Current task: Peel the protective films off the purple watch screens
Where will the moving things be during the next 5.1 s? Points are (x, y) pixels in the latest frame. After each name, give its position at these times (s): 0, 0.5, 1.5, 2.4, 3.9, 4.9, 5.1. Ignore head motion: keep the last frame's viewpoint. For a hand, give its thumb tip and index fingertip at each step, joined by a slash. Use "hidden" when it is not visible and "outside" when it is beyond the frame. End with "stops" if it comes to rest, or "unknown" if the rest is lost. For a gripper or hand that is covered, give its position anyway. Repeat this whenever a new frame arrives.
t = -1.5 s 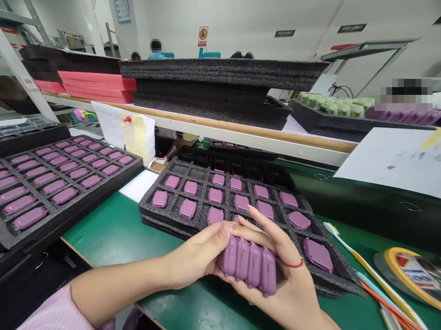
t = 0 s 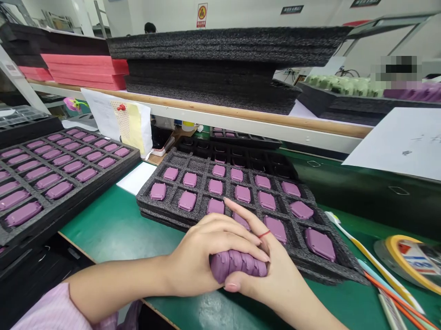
stack of purple watches: (238, 266) (245, 253) (236, 254) (234, 267) (227, 247) (226, 249) (220, 247)
left hand: (259, 278)/(270, 262) (265, 286)/(270, 249) (251, 263)/(254, 237) (252, 289)/(260, 251) (233, 241)/(253, 244) (217, 239)/(245, 243) (228, 249)/(238, 238)
right hand: (224, 279)/(227, 201) (226, 262)/(257, 195) (218, 258)/(251, 201) (266, 219)/(226, 202) (237, 261)/(242, 246) unknown

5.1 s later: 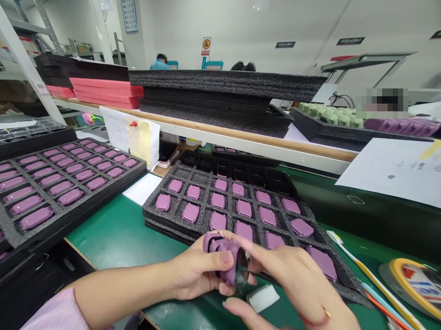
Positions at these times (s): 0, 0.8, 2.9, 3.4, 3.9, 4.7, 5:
stack of purple watches: (224, 257) (225, 265) (223, 265) (223, 259) (222, 256) (217, 255) (225, 271)
purple watch: hidden (265, 209) (230, 210) stops
purple watch: hidden hidden hidden hidden hidden (263, 220) (244, 204)
left hand: (232, 258)/(241, 250) (242, 256)/(248, 259) (225, 232)/(240, 254) (223, 227)/(241, 252) (222, 228)/(236, 253) (237, 241)/(233, 251) (246, 250)/(246, 277)
right hand: (235, 286)/(234, 246) (258, 214)/(261, 199) (250, 277)/(235, 250) (254, 282)/(240, 277) (236, 285)/(229, 270) (256, 228)/(259, 211) (237, 210)/(242, 193)

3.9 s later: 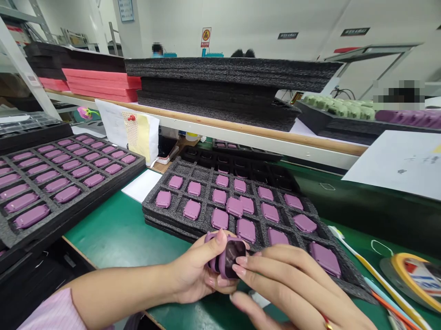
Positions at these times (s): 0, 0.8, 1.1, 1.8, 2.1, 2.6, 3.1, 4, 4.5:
stack of purple watches: (226, 256) (221, 254) (229, 270) (224, 255) (226, 256) (228, 256) (226, 255) (223, 260) (231, 256)
purple watch: hidden (269, 217) (247, 200) (236, 203) stops
purple watch: hidden hidden hidden hidden hidden hidden hidden (251, 196) (237, 200)
clear protective film: hidden hidden hidden (234, 254) (279, 231) (259, 241) (238, 252) hidden hidden
left hand: (227, 227)/(240, 251) (242, 240)/(237, 250) (252, 249)/(251, 276) (226, 220)/(238, 256) (225, 220)/(254, 249) (226, 220)/(253, 251) (231, 225)/(246, 254) (235, 223)/(237, 260) (229, 219)/(245, 251)
right hand: (241, 285)/(234, 271) (261, 226)/(264, 208) (240, 206)/(245, 190) (241, 255)/(242, 261) (297, 230)/(296, 235) unknown

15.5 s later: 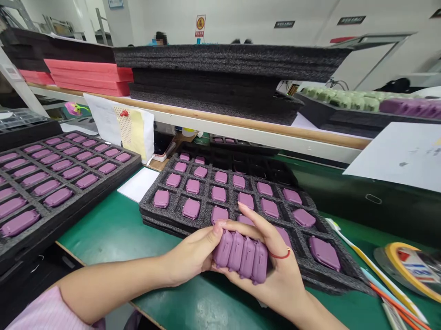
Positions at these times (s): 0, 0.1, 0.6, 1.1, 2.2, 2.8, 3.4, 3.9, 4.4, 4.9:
stack of purple watches: (240, 256) (240, 256) (237, 257) (226, 255) (235, 256) (235, 256) (228, 259) (226, 262) (225, 267) (236, 256)
left hand: (224, 222)/(242, 238) (224, 222)/(242, 239) (227, 225)/(241, 238) (250, 291)/(244, 242) (253, 299)/(243, 225) (235, 252)/(240, 232) (241, 271)/(236, 231) (247, 302)/(239, 234) (243, 292)/(242, 248) (251, 314)/(231, 206)
right hand: (222, 256)/(241, 203) (221, 256)/(243, 202) (217, 259)/(241, 203) (265, 261)/(241, 200) (218, 271)/(228, 217) (219, 257)/(231, 209) (213, 262)/(234, 210) (252, 295)/(254, 205) (249, 240)/(219, 210) (212, 263)/(240, 195)

